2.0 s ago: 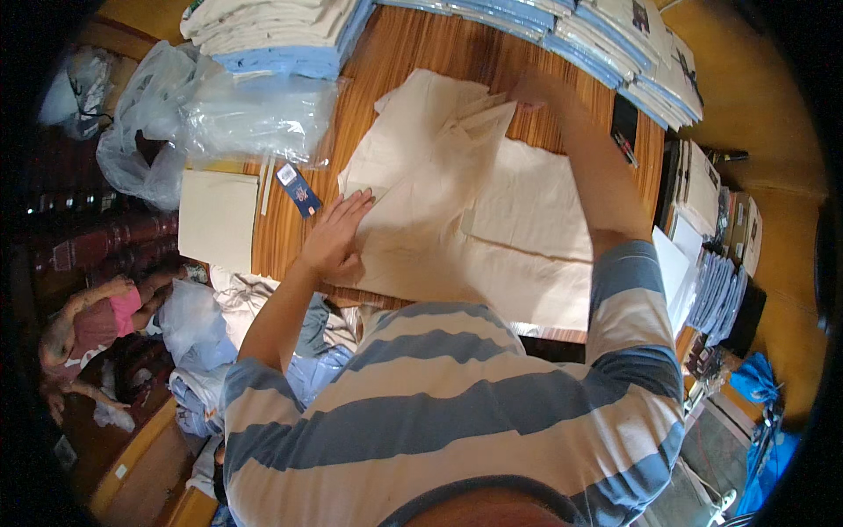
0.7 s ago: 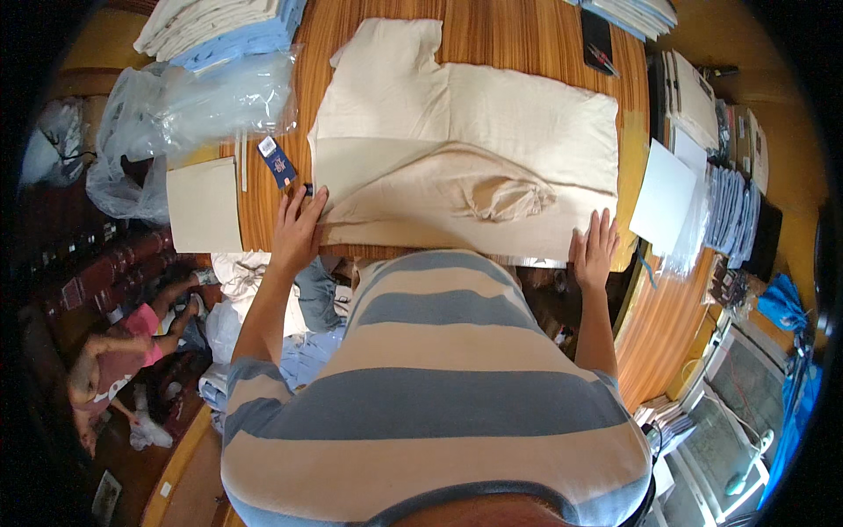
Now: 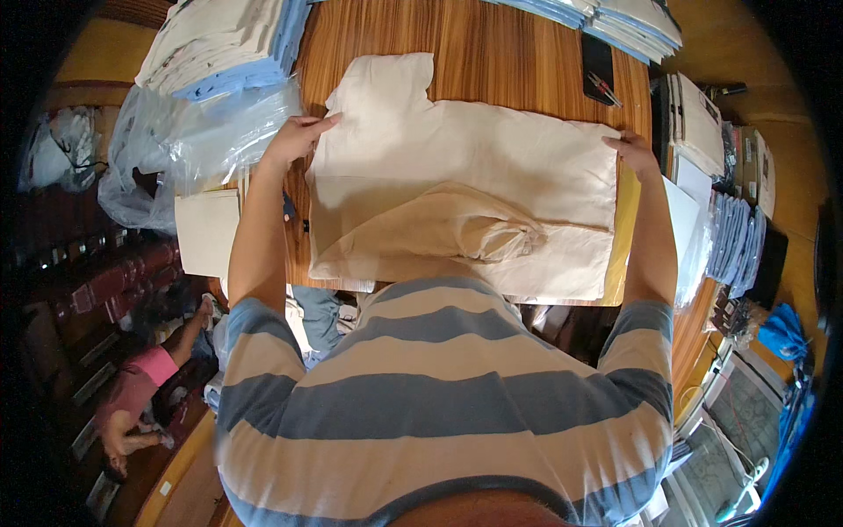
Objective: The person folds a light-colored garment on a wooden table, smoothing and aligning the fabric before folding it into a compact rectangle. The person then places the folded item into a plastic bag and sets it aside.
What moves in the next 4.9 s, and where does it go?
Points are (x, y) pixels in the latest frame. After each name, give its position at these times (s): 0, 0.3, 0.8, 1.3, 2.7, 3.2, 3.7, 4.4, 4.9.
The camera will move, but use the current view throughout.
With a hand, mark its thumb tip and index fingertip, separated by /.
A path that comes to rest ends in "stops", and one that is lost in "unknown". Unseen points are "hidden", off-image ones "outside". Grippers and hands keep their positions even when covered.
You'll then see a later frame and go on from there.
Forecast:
cream long-sleeved shirt: (461, 187) (457, 224) (443, 232) (420, 230) (465, 242) (462, 236) (462, 236) (454, 238) (452, 215)
left hand: (334, 119)/(326, 134) (299, 210)/(300, 215) (334, 228)/(324, 224) (300, 217)/(306, 213) (385, 238)/(388, 204) (400, 247)/(403, 220) (405, 271)/(406, 265) (390, 226)/(389, 190) (315, 289)/(313, 272)
right hand: (608, 137)/(616, 135) (630, 240)/(635, 232) (548, 148)/(547, 138) (358, 281)/(358, 275) (569, 235)/(585, 210) (568, 249)/(587, 224) (583, 288)/(587, 281) (581, 233)/(604, 213) (396, 297)/(403, 280)

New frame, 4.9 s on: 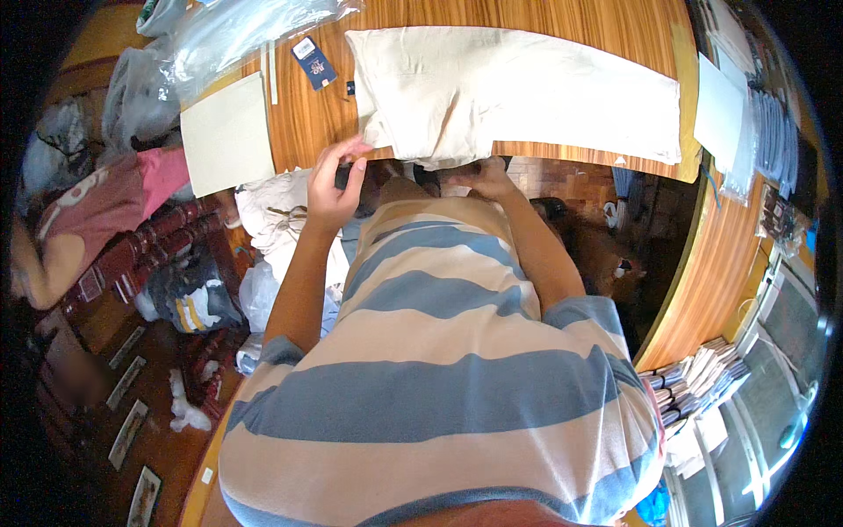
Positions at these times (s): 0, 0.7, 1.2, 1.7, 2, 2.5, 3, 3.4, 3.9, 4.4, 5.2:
cream long-sleeved shirt: (507, 90) (515, 88) (526, 88) (539, 88) (545, 91) (549, 92) (584, 95) (580, 94) (576, 96) (572, 97) (580, 91)
left hand: (366, 162)/(363, 140) (434, 87)/(432, 64) (431, 94)/(415, 69) (404, 81)/(385, 67) (411, 58)/(394, 44) (597, 98)/(590, 73) (600, 75)/(594, 66) (594, 77)/(595, 62) (584, 85)/(583, 79) (586, 79)/(580, 74) (588, 65)/(583, 59)
right hand: (455, 186)/(460, 170) (600, 100)/(607, 103) (543, 36)/(547, 29) (616, 59)/(610, 51) (602, 75)/(607, 66) (585, 128)/(597, 96) (601, 102)/(604, 92) (593, 98)/(593, 84) (603, 77)/(597, 76) (587, 81)/(583, 81) (600, 66)/(592, 70)

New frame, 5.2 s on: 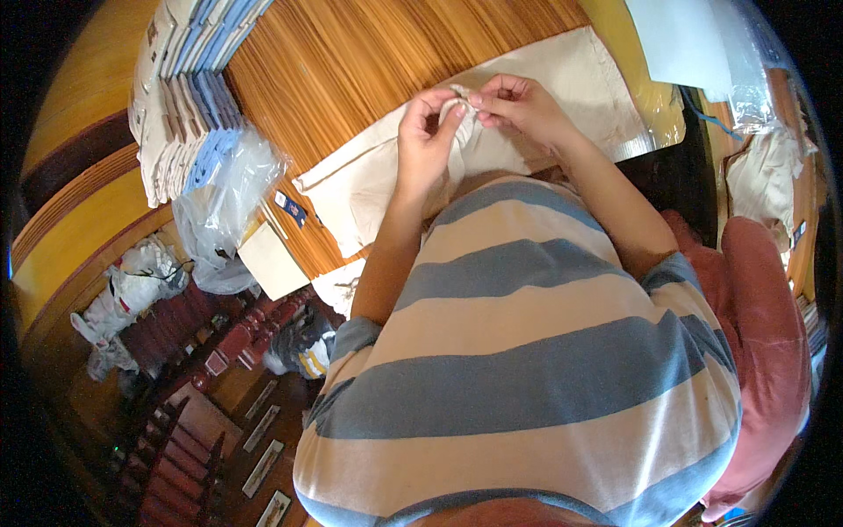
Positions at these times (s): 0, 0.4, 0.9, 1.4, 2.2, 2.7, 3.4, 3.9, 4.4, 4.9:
cream long-sleeved shirt: (468, 138) (460, 133) (463, 138) (458, 134) (450, 139) (453, 142) (449, 148) (449, 148) (437, 152) (448, 142)
left hand: (462, 105)/(455, 101) (452, 110)/(448, 101) (439, 111)/(439, 107) (441, 119)/(449, 113) (457, 120)/(464, 118) (462, 144)/(466, 143) (471, 141)/(477, 138) (458, 128)/(465, 127) (448, 112)/(461, 107) (455, 133)/(459, 127)
right hand: (474, 96)/(476, 101) (467, 102)/(463, 96) (461, 105)/(464, 96) (464, 116)/(464, 98) (484, 125)/(464, 119) (498, 151)/(467, 150) (497, 148)/(470, 154) (487, 131)/(462, 128) (472, 120)/(450, 113) (483, 131)/(467, 123)

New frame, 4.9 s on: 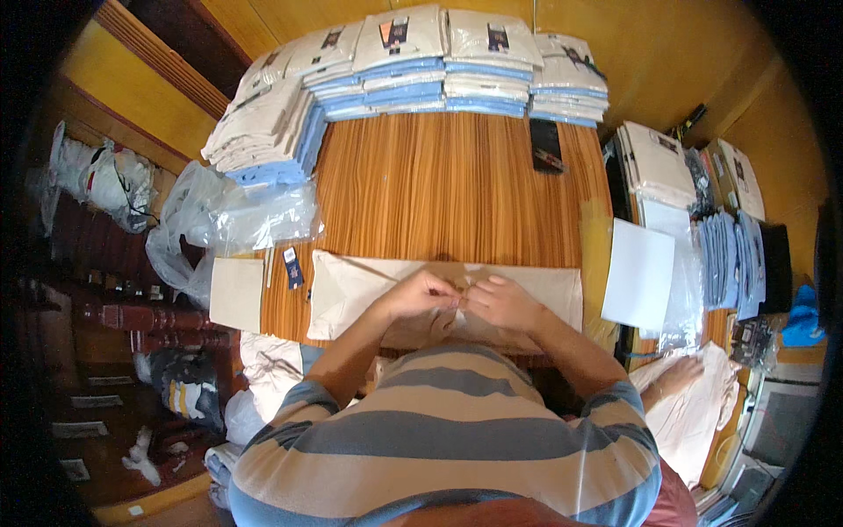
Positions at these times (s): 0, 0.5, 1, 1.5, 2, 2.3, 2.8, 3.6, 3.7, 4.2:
cream long-sleeved shirt: (448, 306) (440, 310) (425, 308) (436, 313) (434, 306) (439, 306) (437, 307) (454, 278) (452, 263) (445, 249)
left hand: (455, 302)/(459, 300) (434, 293)/(438, 278) (375, 308)/(380, 272) (366, 290)/(363, 273) (366, 272)/(362, 268) (362, 273)/(359, 269) (366, 272)/(361, 267) (417, 260)/(426, 234) (415, 234)/(428, 210) (450, 298)/(458, 281)
right hand: (476, 311)/(470, 300) (475, 289)/(481, 270) (477, 295)/(483, 294) (521, 294)/(528, 296) (496, 292)/(507, 284) (514, 291)/(514, 298) (496, 287)/(504, 283) (541, 298)/(560, 276) (526, 310)/(548, 289) (489, 321)/(495, 313)

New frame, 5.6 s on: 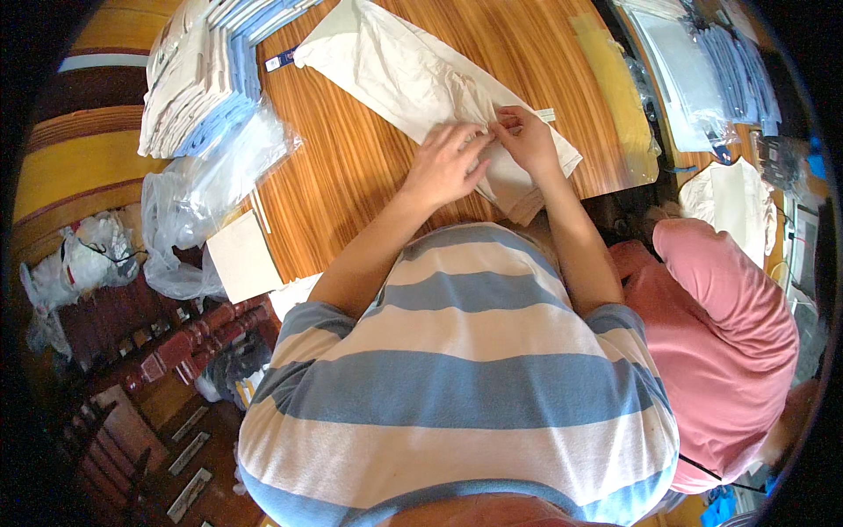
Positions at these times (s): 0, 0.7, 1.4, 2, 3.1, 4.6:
cream long-sleeved shirt: (441, 103) (448, 114) (413, 103) (436, 149) (418, 122) (414, 15)
left hand: (487, 162)/(486, 138) (527, 222)/(538, 195) (426, 135)/(404, 109) (461, 243)/(480, 207) (409, 116)/(405, 80) (365, 46)/(373, 46)
right hand: (492, 125)/(500, 112) (559, 208)/(549, 168) (459, 93)/(477, 93) (527, 198)/(506, 161) (441, 81)/(445, 75) (480, 16)/(494, 30)

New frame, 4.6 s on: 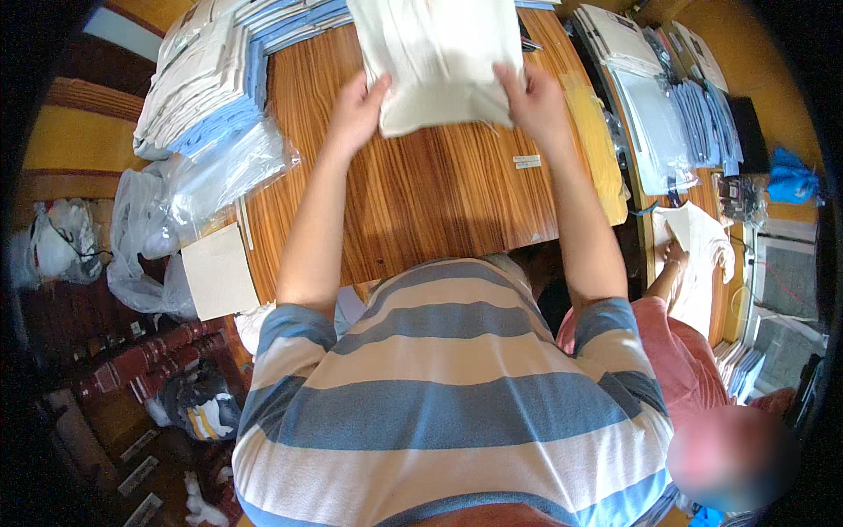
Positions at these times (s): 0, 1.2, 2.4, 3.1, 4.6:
cream long-sleeved shirt: (439, 55) (432, 194) (417, 191) (417, 191) (427, 181)
left hand: (387, 75)/(391, 77) (389, 252)/(387, 255) (410, 210)/(389, 176) (414, 210)/(418, 184) (407, 166)/(393, 138)
right hand: (498, 66)/(505, 80) (489, 247)/(492, 247) (425, 157)/(409, 153) (433, 165)/(418, 162) (405, 147)/(406, 139)

